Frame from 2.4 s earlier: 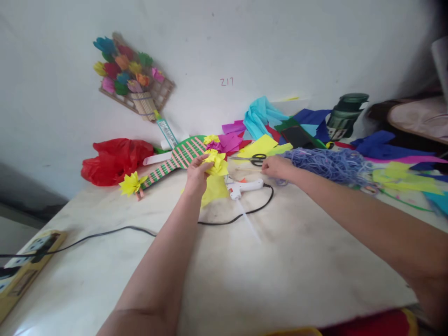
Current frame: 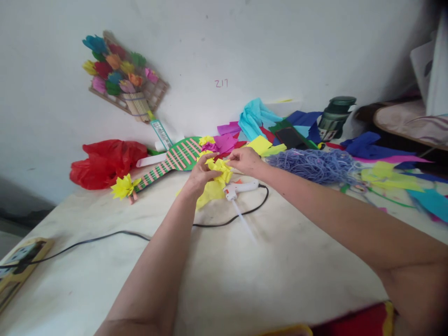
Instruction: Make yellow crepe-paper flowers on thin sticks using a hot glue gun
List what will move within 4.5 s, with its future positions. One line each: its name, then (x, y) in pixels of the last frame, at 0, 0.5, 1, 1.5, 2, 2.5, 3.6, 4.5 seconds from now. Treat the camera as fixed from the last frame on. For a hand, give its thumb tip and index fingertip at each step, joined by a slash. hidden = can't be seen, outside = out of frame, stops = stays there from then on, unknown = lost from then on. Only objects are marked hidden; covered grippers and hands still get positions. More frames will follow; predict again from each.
yellow crepe-paper flower: (219, 170) (215, 166) (215, 166) (215, 166) (217, 167) (217, 168) (217, 174) (217, 181)
thin wooden stick: hidden hidden hidden (230, 149) (228, 152) (226, 156) (223, 159) (222, 164)
left hand: (222, 173)/(218, 155) (218, 169)/(213, 155) (218, 169)/(211, 152) (219, 169)/(212, 151) (220, 172)/(215, 151) (220, 171)/(213, 152) (211, 169)/(218, 159) (219, 170)/(218, 168)
right hand: (228, 163)/(227, 163) (243, 164)/(240, 166) (253, 173)/(250, 172) (237, 152)/(236, 157) (233, 155)/(230, 157) (233, 159)/(224, 156) (230, 162)/(220, 159) (227, 164)/(215, 163)

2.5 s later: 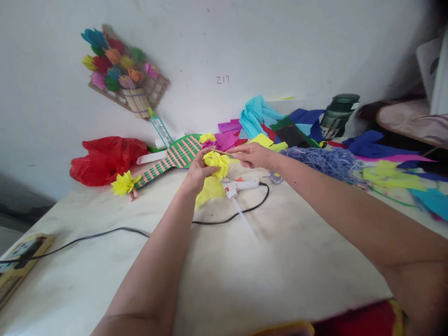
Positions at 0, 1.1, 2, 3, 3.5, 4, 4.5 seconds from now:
yellow crepe-paper flower: (218, 165) (218, 171) (218, 179) (219, 181) stops
thin wooden stick: (227, 153) (223, 156) (222, 161) stops
left hand: (220, 168)/(214, 149) (212, 167)/(218, 156) (220, 167)/(219, 166) (217, 166)/(220, 167) stops
right hand: (233, 156)/(225, 153) (231, 160)/(220, 157) (227, 162)/(215, 161) (234, 164)/(219, 164) (233, 164)/(218, 164) (229, 165)/(218, 164) (225, 163)/(222, 166)

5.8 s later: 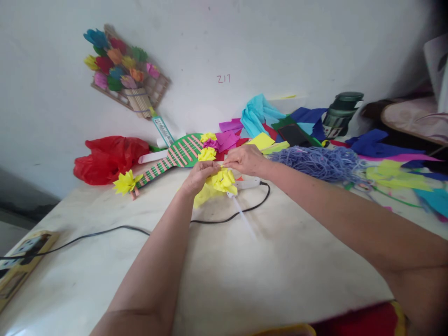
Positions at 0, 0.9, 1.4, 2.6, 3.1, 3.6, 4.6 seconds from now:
yellow crepe-paper flower: (224, 181) (225, 181) (225, 180) (223, 181) (224, 180) (225, 180) (218, 165)
left hand: (220, 170)/(220, 172) (220, 171)/(221, 172) (221, 170)/(223, 171) (220, 172)/(220, 174) (220, 170)/(218, 173) (221, 172)/(220, 175) (223, 166)/(215, 147)
right hand: (224, 164)/(222, 165) (226, 165)/(223, 167) (226, 165)/(223, 167) (225, 169)/(219, 171) (226, 168)/(221, 168) (229, 169)/(223, 169) (227, 157)/(222, 156)

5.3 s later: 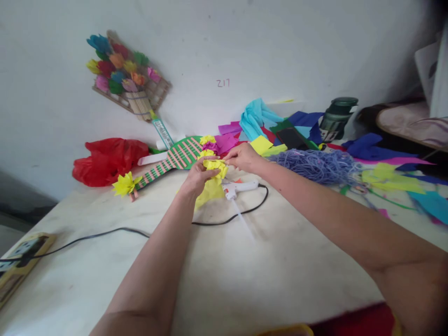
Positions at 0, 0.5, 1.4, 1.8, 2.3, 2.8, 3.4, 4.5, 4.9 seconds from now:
thin wooden stick: (221, 160) (225, 160) (230, 161) (232, 162) (239, 163) stops

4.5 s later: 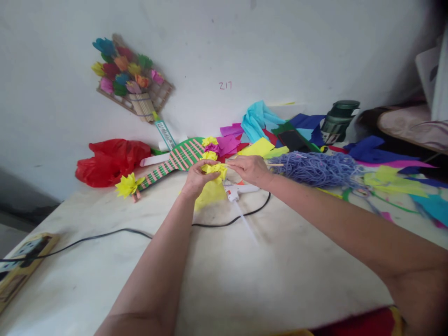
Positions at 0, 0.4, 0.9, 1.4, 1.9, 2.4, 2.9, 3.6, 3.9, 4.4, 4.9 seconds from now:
yellow crepe-paper flower: (216, 172) (212, 170) (208, 167) (208, 167) (207, 165) (205, 168) stops
white hot glue gun: (238, 190) (238, 190) (238, 190) (238, 190) (238, 190) (240, 176) (241, 156) (240, 158) (239, 158) (238, 160) (238, 165)
left hand: (220, 174)/(215, 165) (217, 172)/(212, 164) (212, 170)/(207, 162) (211, 169)/(206, 161) (212, 168)/(205, 161) (206, 170)/(202, 158) stops
right hand: (229, 166)/(225, 165) (232, 165)/(230, 166) (239, 164)/(238, 165) (246, 172)/(247, 170) (252, 193)/(236, 185) (247, 181)/(244, 177) (239, 170)/(245, 171) (236, 173)/(245, 172) (234, 173)/(242, 172) (234, 174)/(238, 172) (232, 177)/(238, 174)

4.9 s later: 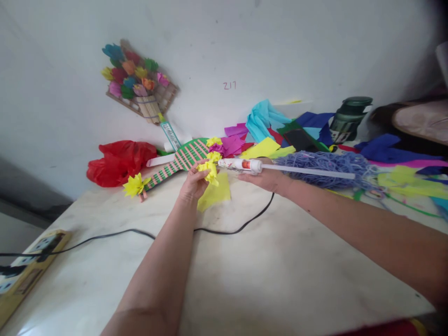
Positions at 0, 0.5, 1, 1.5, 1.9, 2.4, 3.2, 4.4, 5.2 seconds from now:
yellow crepe-paper flower: (210, 171) (210, 171) (210, 171) (214, 172) (218, 173) (221, 172) (216, 166) (211, 165) (212, 166)
thin wooden stick: hidden hidden hidden (288, 180) hidden hidden hidden (236, 164) (236, 165)
white hot glue gun: (242, 165) (245, 166) (248, 177) (244, 189) stops
left hand: (210, 172)/(207, 160) (209, 171)/(206, 159) (210, 173)/(206, 159) (216, 174)/(212, 165) (222, 175)/(218, 165) (225, 176)/(221, 161) (222, 174)/(214, 152) (215, 170)/(209, 155) (216, 169)/(209, 155)
right hand: (237, 177)/(242, 175) (238, 175)/(251, 175) (247, 182)/(251, 177) (249, 193)/(246, 183) (247, 173)/(243, 169) (263, 174)/(257, 172) (266, 172)/(262, 172) (247, 166)/(247, 170) (247, 167)/(248, 171)

